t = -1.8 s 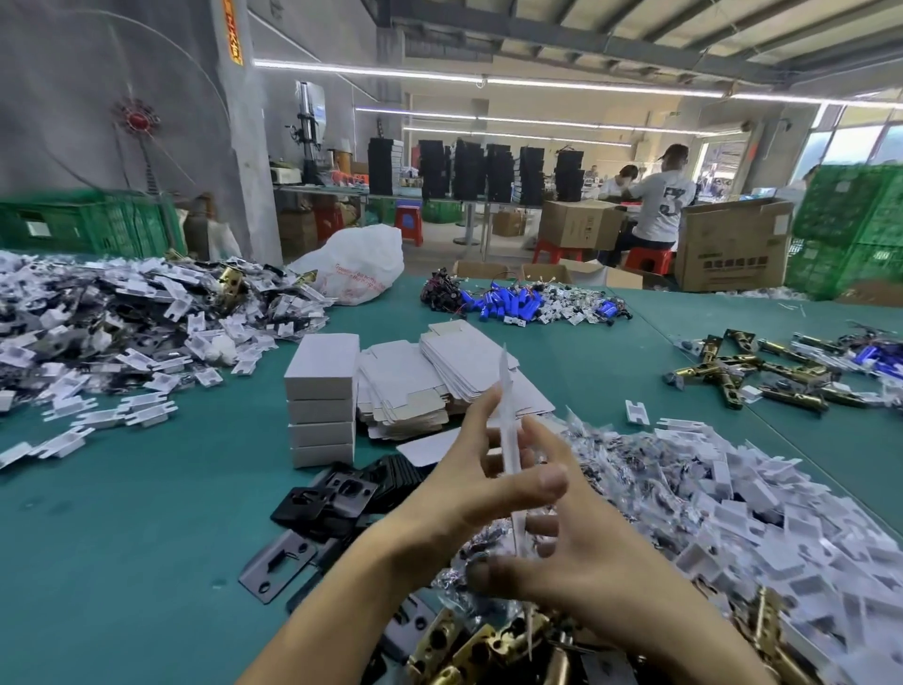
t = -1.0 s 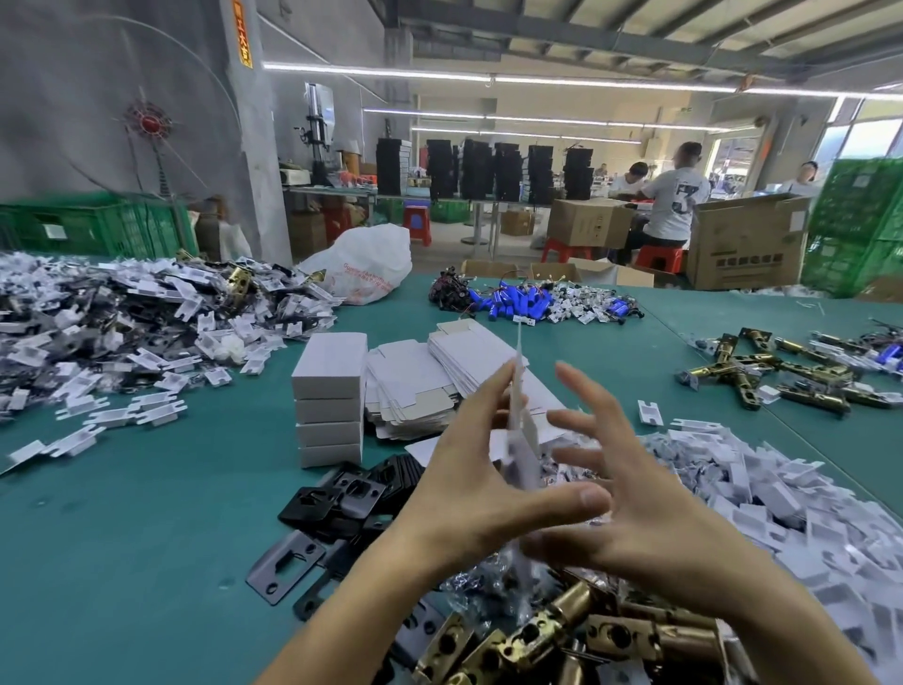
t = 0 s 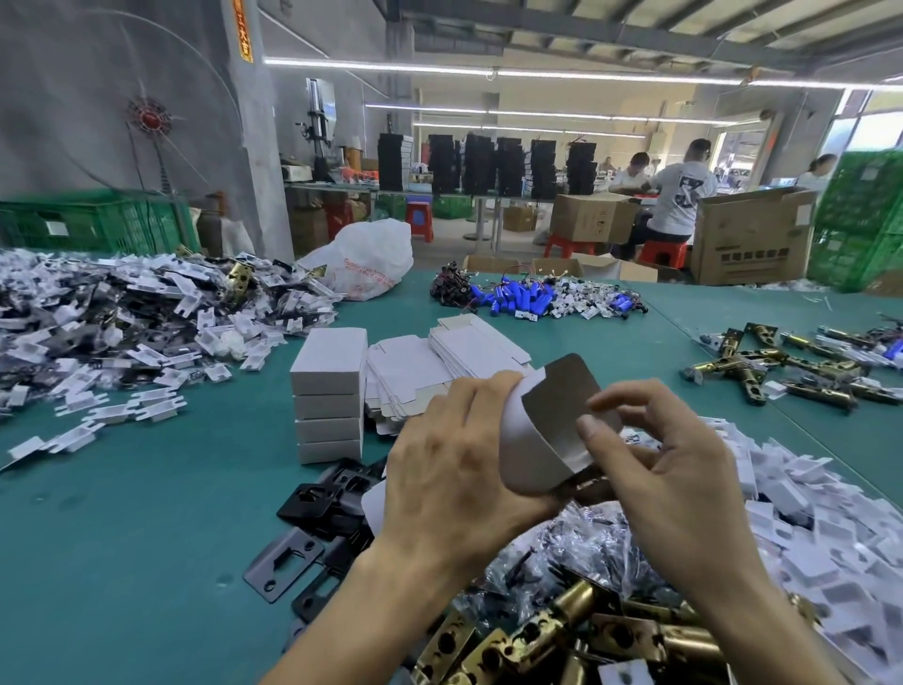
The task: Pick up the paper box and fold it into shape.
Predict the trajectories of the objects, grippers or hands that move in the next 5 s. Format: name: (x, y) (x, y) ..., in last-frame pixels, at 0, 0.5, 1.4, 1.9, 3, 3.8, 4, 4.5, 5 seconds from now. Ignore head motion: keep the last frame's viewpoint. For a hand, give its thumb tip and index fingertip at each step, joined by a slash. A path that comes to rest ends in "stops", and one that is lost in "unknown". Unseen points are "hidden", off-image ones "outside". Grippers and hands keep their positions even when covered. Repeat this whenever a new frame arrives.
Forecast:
white paper box: (522, 445) (520, 443) (510, 476) (511, 475) (526, 481) (509, 474) (505, 474) (509, 483) (565, 387)
left hand: (576, 492)/(517, 378) (562, 455)/(515, 357) (563, 493)/(504, 426) (562, 498)/(509, 423) (575, 522)/(536, 403) (570, 490)/(500, 419) (570, 488)/(495, 427) (567, 494)/(520, 435) (536, 410)/(479, 393)
right hand: (581, 423)/(591, 405) (523, 474)/(509, 404) (519, 488)/(533, 480) (534, 463)/(538, 379) (537, 464)/(547, 459) (547, 491)/(535, 453) (534, 501)/(518, 453) (531, 490)/(512, 457) (592, 427)/(624, 339)

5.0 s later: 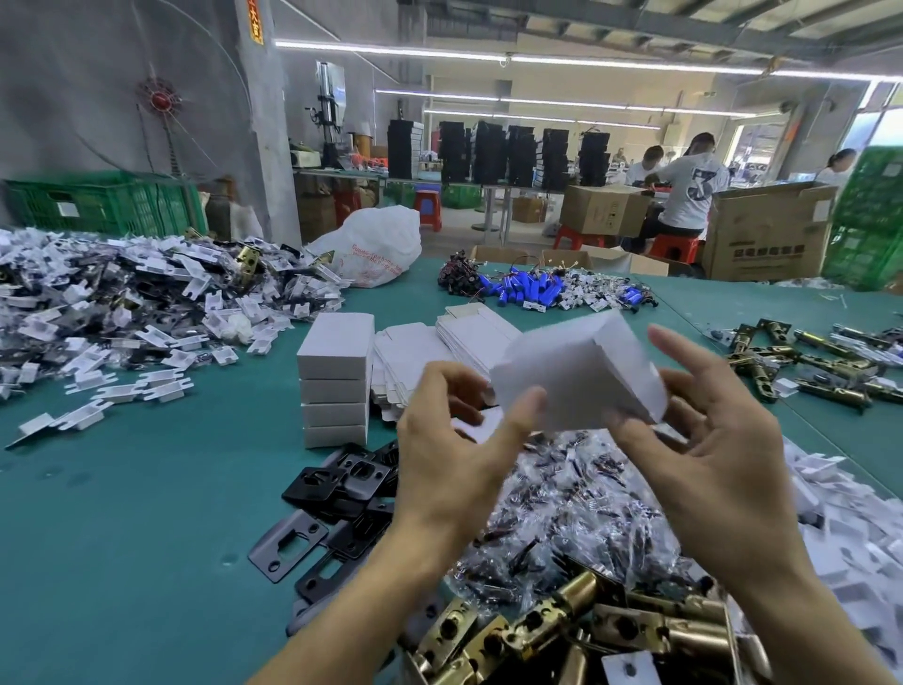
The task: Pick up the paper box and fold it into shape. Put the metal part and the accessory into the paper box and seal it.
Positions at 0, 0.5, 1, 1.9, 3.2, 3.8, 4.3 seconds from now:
white paper box: (576, 376) (495, 436) (512, 444) (531, 434) (491, 444) (541, 483) (539, 481)
brass door latch: (553, 612) (553, 612) (553, 612) (553, 612) (578, 526) (603, 401) (598, 422)
left hand: (546, 398)/(487, 381) (525, 404)/(541, 416) (566, 428)/(573, 397) (545, 424)/(545, 408) (517, 476)/(493, 425) (557, 548)/(538, 473) (565, 549)/(526, 470)
right hand: (602, 417)/(638, 328) (521, 520)/(523, 454) (513, 501)/(534, 368) (563, 451)/(532, 427) (570, 474)/(560, 479) (647, 377)/(630, 342) (628, 391)/(619, 356)

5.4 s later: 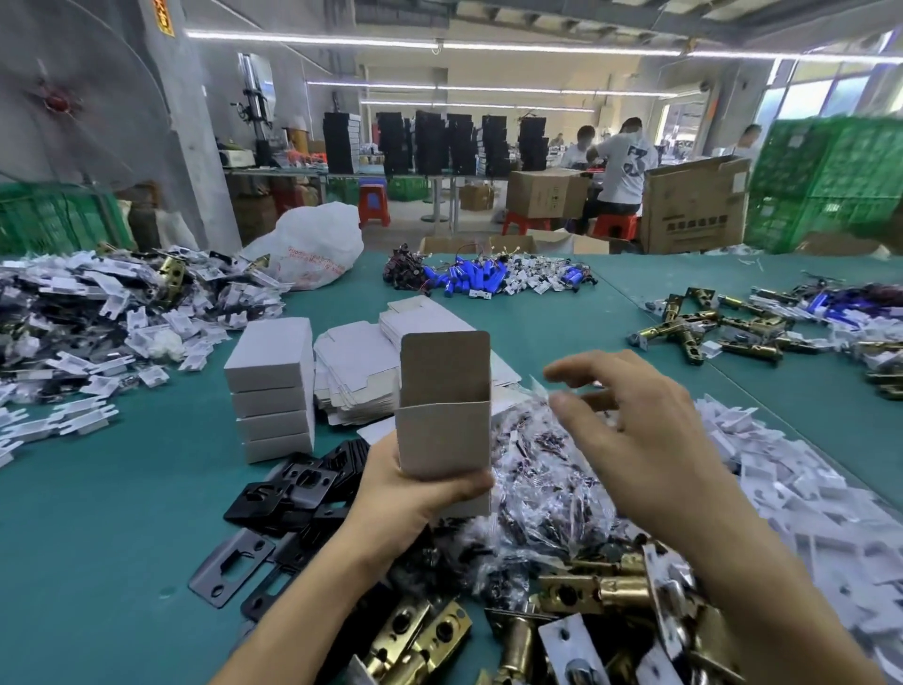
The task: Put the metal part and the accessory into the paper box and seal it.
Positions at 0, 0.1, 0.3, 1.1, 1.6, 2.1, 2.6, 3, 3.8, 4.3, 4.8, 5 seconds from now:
white paper box: (444, 445) (443, 441) (434, 439) (472, 460) (467, 470) (466, 466) (468, 471) (467, 474) (467, 474) (466, 473) (493, 456) (478, 469)
small white plastic insert: hidden hidden hidden hidden (560, 381) (511, 402) (493, 423) (495, 418) hidden hidden hidden hidden
left hand: (492, 496)/(469, 449) (478, 475)/(462, 436) (463, 470)/(447, 435) (498, 518)/(486, 480) (488, 485)/(479, 447) (495, 494)/(476, 460) (495, 499)/(479, 461) (495, 496)/(483, 460) (498, 502)/(486, 459) (495, 503)/(485, 456) (375, 458)/(384, 420) (352, 451)/(348, 421)
right hand: (547, 392)/(534, 376) (586, 409)/(566, 405) (692, 430)/(675, 408) (715, 431)/(700, 445) (570, 374)/(561, 365) (529, 367)/(501, 392) (511, 396)/(486, 424) (483, 450)/(456, 403) (478, 443)/(491, 433) (489, 459)/(486, 426) (516, 458)/(518, 433) (499, 469)/(503, 449)

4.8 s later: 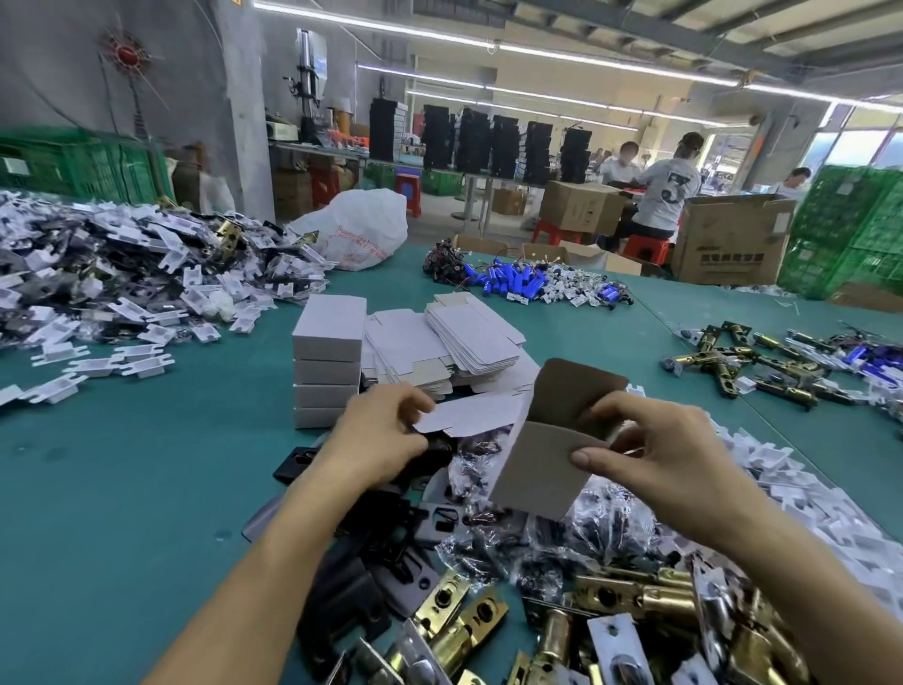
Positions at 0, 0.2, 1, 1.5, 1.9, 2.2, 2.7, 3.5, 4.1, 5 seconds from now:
white paper box: (550, 455) (533, 466) (540, 464) (540, 465) (536, 456) (529, 460) (532, 465) stops
black metal strike plate: hidden hidden hidden hidden (442, 353) (563, 405) (546, 427) (531, 421) (532, 422) hidden
left hand: (422, 441)/(436, 406) (398, 431)/(394, 403) (420, 467)/(386, 422) (398, 430)/(391, 436) (427, 331)/(438, 331) (536, 391)/(550, 373) (531, 404)/(539, 399) (528, 447)/(517, 433) (531, 447)/(518, 434) (545, 492)/(527, 419)
right hand: (570, 461)/(578, 436) (552, 468)/(560, 450) (562, 466)/(563, 444) (564, 465)/(565, 443) (569, 447)/(569, 416) (553, 456)/(557, 423) (566, 433)/(542, 407) (555, 401)/(536, 392) (564, 407)/(542, 401) (567, 516)/(552, 501)

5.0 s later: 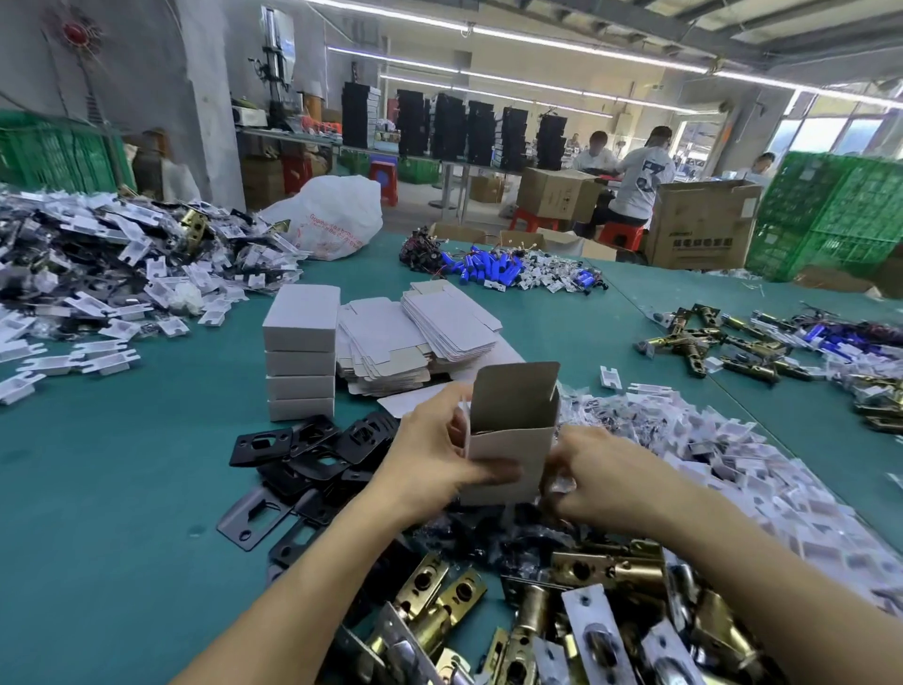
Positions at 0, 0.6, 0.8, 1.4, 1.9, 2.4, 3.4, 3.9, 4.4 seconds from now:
white paper box: (508, 452) (505, 443) (500, 450) (499, 443) (499, 444) (499, 447) (491, 440) (495, 445) (490, 450)
small clear bag of screws: hidden (526, 386) (493, 400) (509, 397) (498, 413) hidden hidden hidden hidden
left hand: (521, 474)/(503, 403) (527, 467)/(502, 397) (528, 467)/(511, 423) (513, 496)/(503, 449) (520, 494)/(506, 442) (521, 506)/(514, 454) (503, 426)/(457, 384) (503, 427)/(482, 383) (503, 427)/(487, 404)
right hand: (543, 496)/(529, 482) (543, 380)/(539, 351) (497, 397)/(504, 382) (519, 378)/(533, 371) (505, 388)/(497, 387) (494, 441)/(489, 440) (521, 412)/(519, 380) (519, 426)/(511, 389) (529, 385)/(521, 370)

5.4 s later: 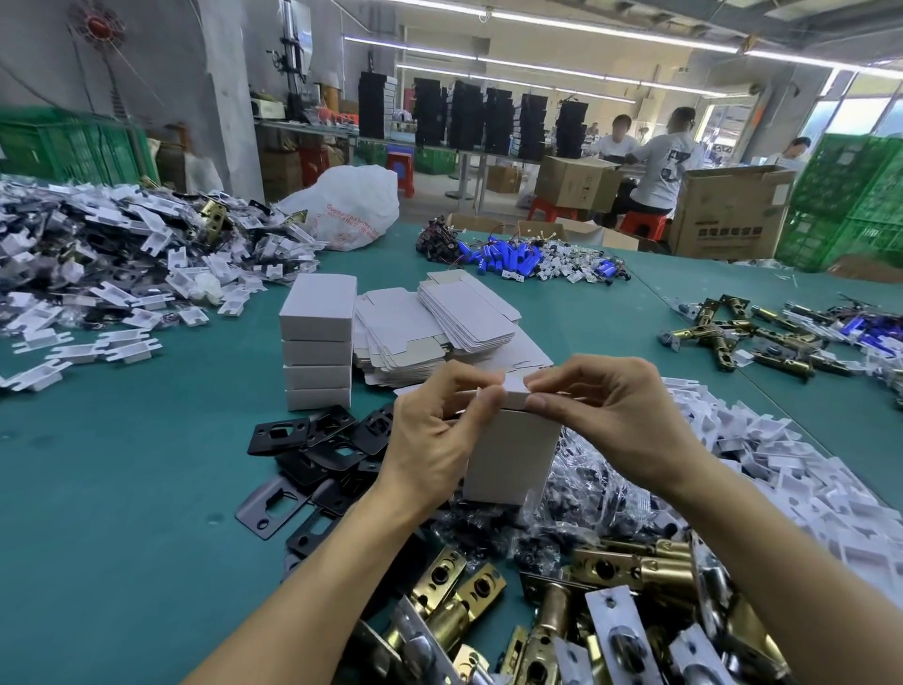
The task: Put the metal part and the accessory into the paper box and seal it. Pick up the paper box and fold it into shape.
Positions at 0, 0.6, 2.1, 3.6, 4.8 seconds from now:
white paper box: (511, 445) (508, 446) (509, 443) (508, 367) (328, 279)
left hand: (501, 383)/(502, 380) (509, 413)/(502, 385) (504, 405)/(505, 384) (472, 364)/(477, 395) (314, 272)/(283, 283)
right hand: (531, 404)/(528, 391) (536, 430)/(522, 387) (531, 436)/(524, 403) (590, 391)/(579, 376) (618, 460)/(607, 446)

